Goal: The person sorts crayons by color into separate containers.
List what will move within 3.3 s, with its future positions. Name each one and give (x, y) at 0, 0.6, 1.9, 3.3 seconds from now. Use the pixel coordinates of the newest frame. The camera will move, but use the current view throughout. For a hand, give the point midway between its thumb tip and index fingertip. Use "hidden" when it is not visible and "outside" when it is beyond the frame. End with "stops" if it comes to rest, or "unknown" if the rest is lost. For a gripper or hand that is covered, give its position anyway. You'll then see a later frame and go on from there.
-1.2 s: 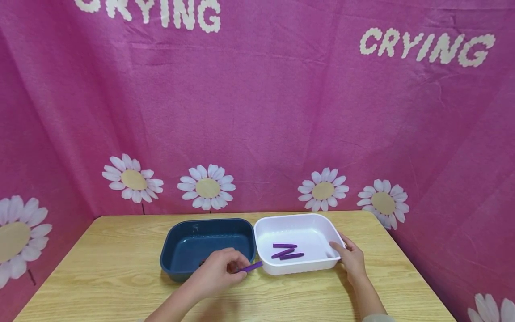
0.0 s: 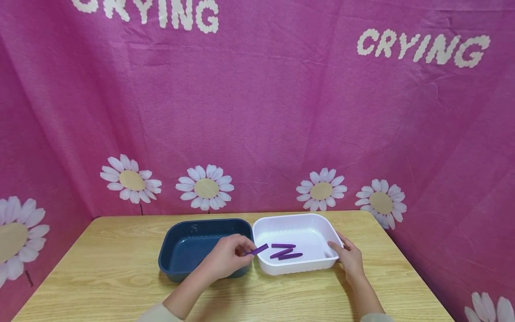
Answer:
purple crayon: (258, 250) (268, 239) (281, 236) (297, 248)
left hand: (258, 250) (266, 241) (279, 237) (294, 246)

